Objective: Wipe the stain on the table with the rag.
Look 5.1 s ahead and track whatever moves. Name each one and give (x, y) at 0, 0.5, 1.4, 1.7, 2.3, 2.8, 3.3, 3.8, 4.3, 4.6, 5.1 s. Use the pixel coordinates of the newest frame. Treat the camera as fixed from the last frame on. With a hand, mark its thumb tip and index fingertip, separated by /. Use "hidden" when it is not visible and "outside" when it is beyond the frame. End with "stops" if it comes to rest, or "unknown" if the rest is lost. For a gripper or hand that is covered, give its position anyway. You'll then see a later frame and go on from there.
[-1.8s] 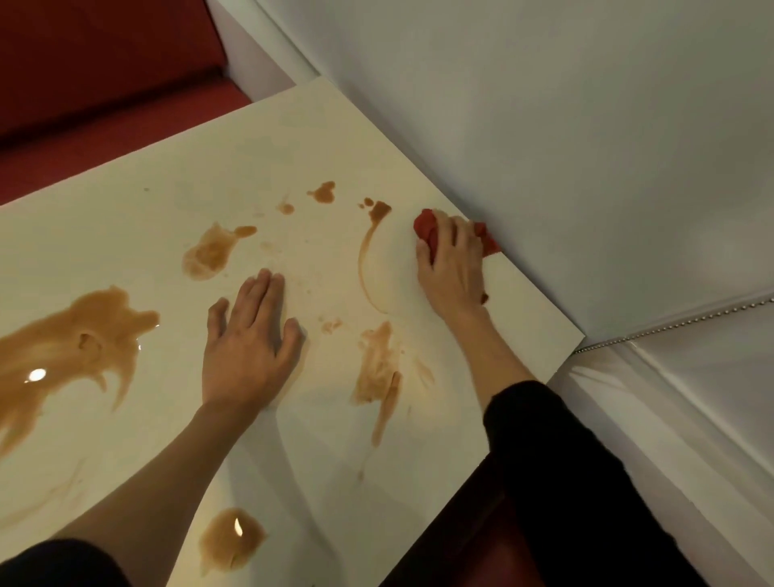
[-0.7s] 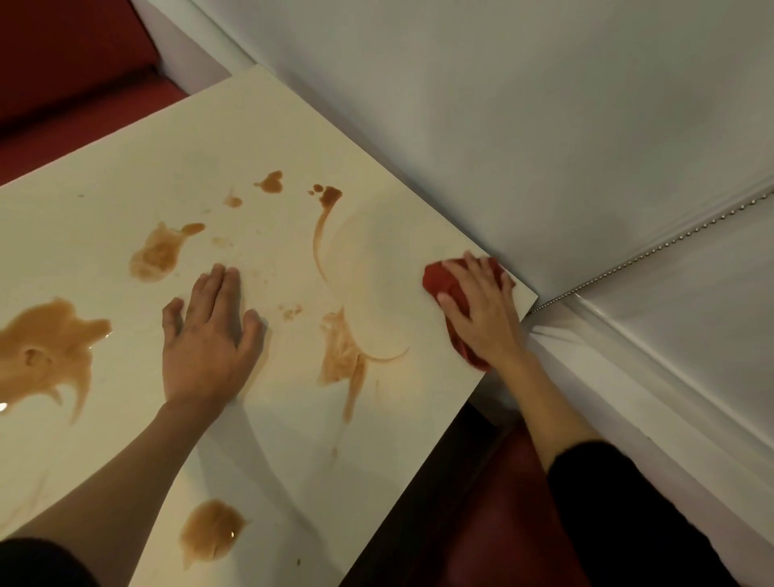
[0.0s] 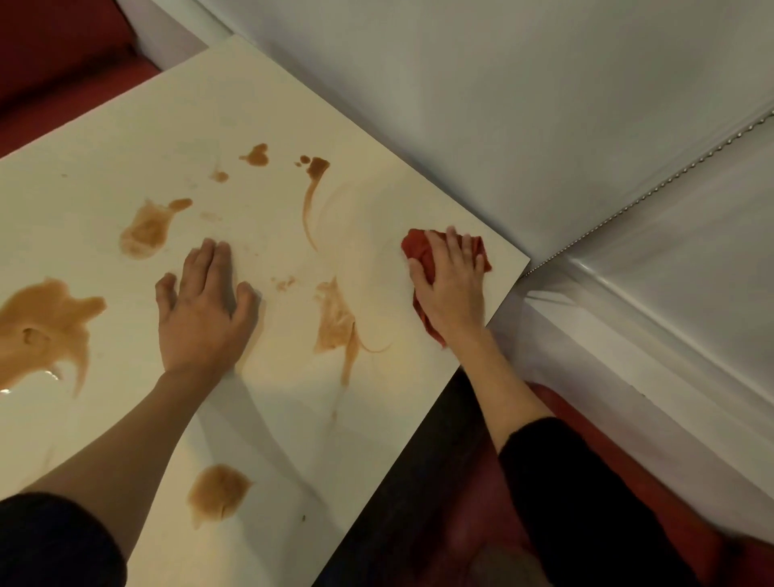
red rag: (444, 272) (417, 307) (319, 382) (408, 357) (357, 443) (300, 423) (385, 264) (339, 327) (267, 251) (319, 326) (310, 266)
left hand: (245, 285)/(221, 246) (242, 286)/(219, 246) (242, 285)/(218, 246) (241, 283)/(219, 245) (240, 285)/(217, 247) (238, 286)/(215, 247) (236, 285)/(217, 245) (329, 291)/(314, 262) (290, 245)/(281, 221) (344, 332)/(343, 301) (351, 257)/(338, 228)
right hand: (414, 262)/(429, 237) (389, 302)/(398, 267) (287, 408)/(290, 355) (388, 381)/(382, 333) (340, 480)/(332, 421) (275, 457)/(277, 396) (358, 256)/(379, 222) (387, 241)/(379, 220) (403, 238)/(402, 205) stops

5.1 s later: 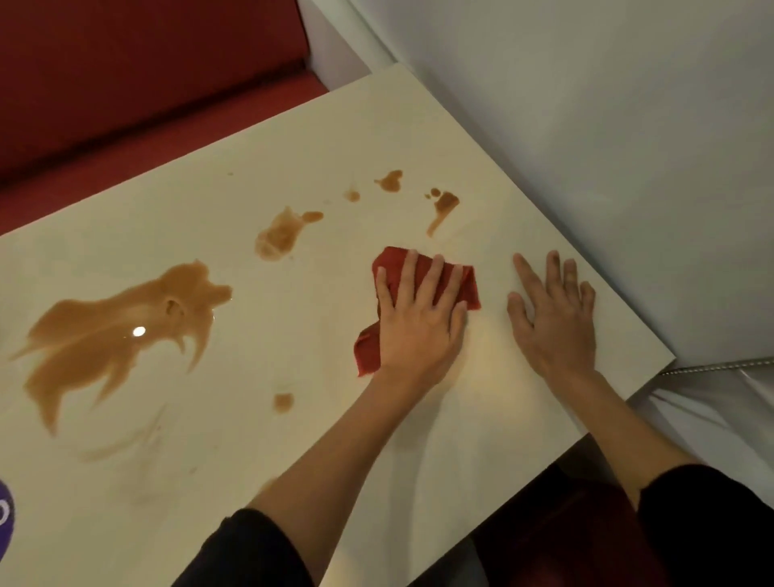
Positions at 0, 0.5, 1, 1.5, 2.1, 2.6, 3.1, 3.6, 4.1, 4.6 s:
red rag: (415, 303) (397, 310) (412, 362) (455, 389) (450, 288) (411, 231) (455, 225) (469, 225) (459, 195) (438, 174)
left hand: (460, 305)/(453, 270) (414, 299)/(417, 281) (413, 369)/(436, 348) (475, 400)/(483, 369) (472, 289)/(467, 263) (433, 234)/(421, 213) (476, 227)/(474, 202) (494, 229)/(488, 203) (490, 198)/(480, 171) (469, 178)/(459, 149)

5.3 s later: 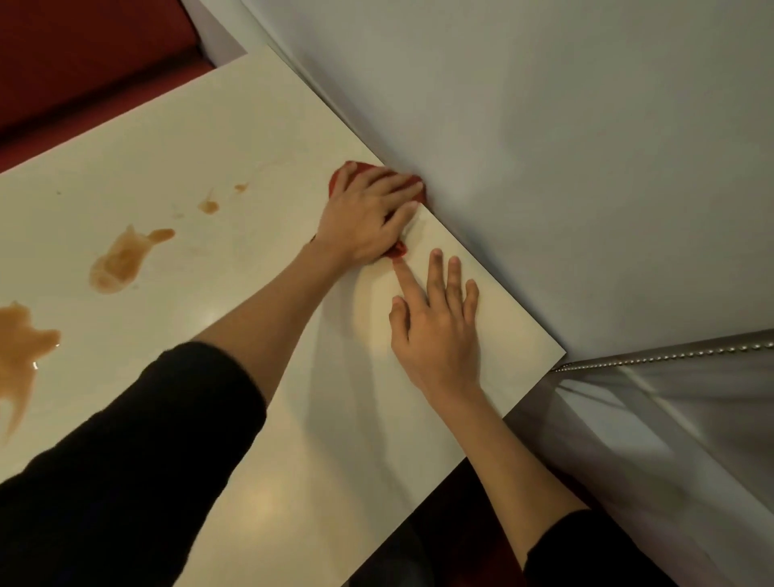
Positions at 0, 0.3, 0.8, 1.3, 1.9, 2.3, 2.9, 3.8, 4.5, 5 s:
red rag: (375, 206) (334, 236) (350, 263) (302, 165) (294, 144) (288, 216) (242, 170) (255, 192) (222, 185) (189, 135)
left hand: (412, 204)/(417, 190) (345, 239)/(363, 217) (380, 266)/(394, 241) (319, 163)/(332, 144) (311, 144)/(317, 124) (313, 209)/(306, 179) (271, 150)/(260, 129) (282, 180)/(277, 155) (242, 174)/(238, 151) (213, 125)/(199, 104)
right hand: (405, 297)/(409, 258) (404, 298)/(407, 260) (415, 293)/(411, 261) (387, 215)/(387, 181) (381, 213)/(383, 177) (381, 212)/(383, 178) (383, 214)/(384, 183) (326, 169)/(317, 145) stops

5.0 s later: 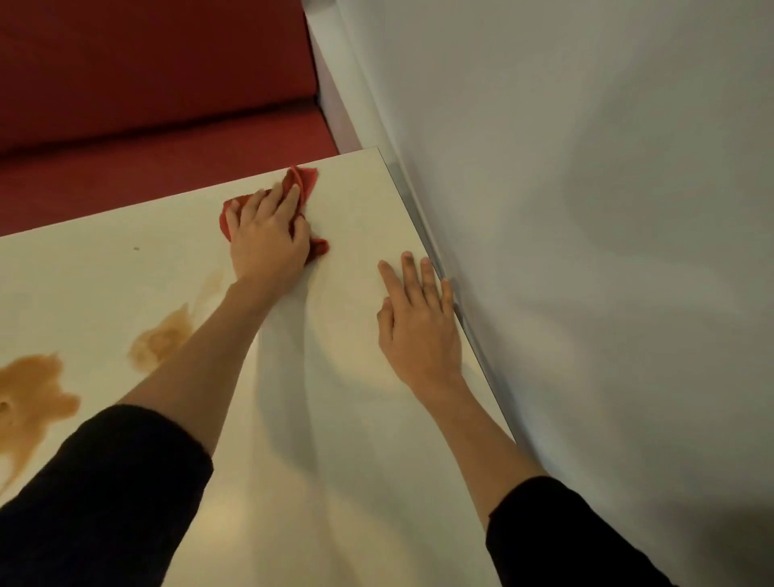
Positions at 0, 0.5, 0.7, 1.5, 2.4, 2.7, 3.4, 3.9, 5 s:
red rag: (273, 220) (249, 204) (310, 241) (317, 371) (271, 221) (227, 207) (197, 228) (299, 219) (266, 323)
left hand: (299, 219)/(294, 191) (276, 192)/(265, 167) (337, 244)/(335, 214) (75, 262)/(78, 230) (16, 252)/(15, 219) stops
right hand: (393, 300)/(390, 266) (395, 299)/(390, 266) (395, 298)/(390, 266) (269, 343)/(326, 309) (230, 224)/(248, 203) (163, 182)/(212, 176) (144, 223)/(162, 198) (245, 195)/(292, 183) (221, 327)/(257, 282)

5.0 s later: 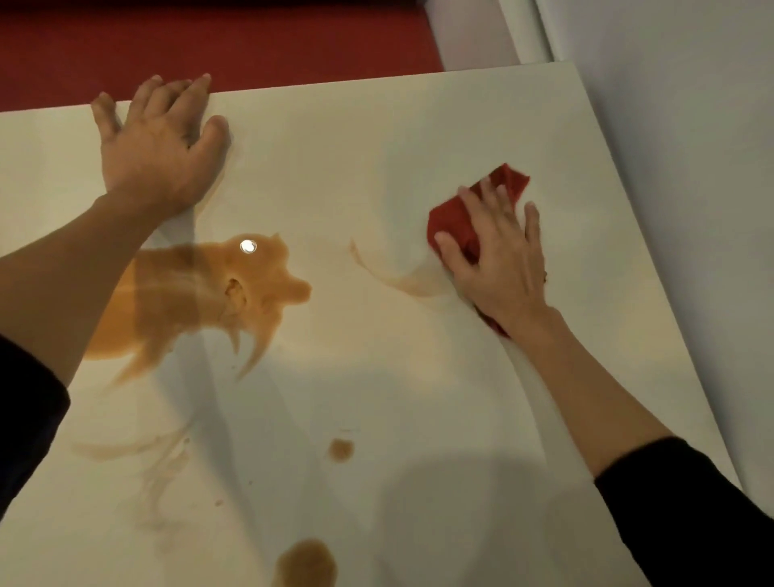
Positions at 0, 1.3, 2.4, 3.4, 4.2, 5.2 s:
red rag: (481, 236) (432, 291) (509, 273) (340, 477) outside (303, 553)
left hand: (216, 115)/(202, 76) (215, 118)/(202, 77) (405, 286)/(402, 235) (225, 526)/(259, 462) outside/(320, 533) (323, 583)/(357, 520)
right hand: (440, 233)/(464, 192) (394, 314)/(399, 263) (467, 267)/(494, 233) (289, 492)/(314, 418) (462, 529)/(488, 481) (462, 527)/(490, 481)

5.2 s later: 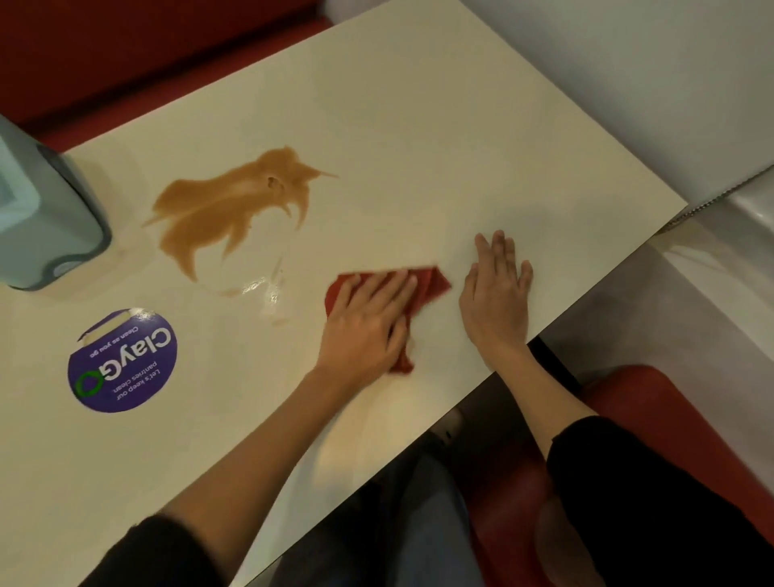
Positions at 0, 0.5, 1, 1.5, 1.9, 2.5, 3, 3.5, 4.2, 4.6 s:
red rag: (381, 312) (325, 254) (276, 288) (346, 378) (300, 290) (293, 408) (354, 277) (301, 372) (355, 439) (404, 404)
left hand: (400, 318)/(407, 285) (347, 252)/(342, 223) (295, 289)/(300, 253) (359, 388)/(372, 344) (321, 291)/(314, 255) (312, 408)/(318, 361) (378, 279)/(365, 250) (325, 365)/(333, 326) (375, 463)/(397, 425) (424, 428)/(443, 395)

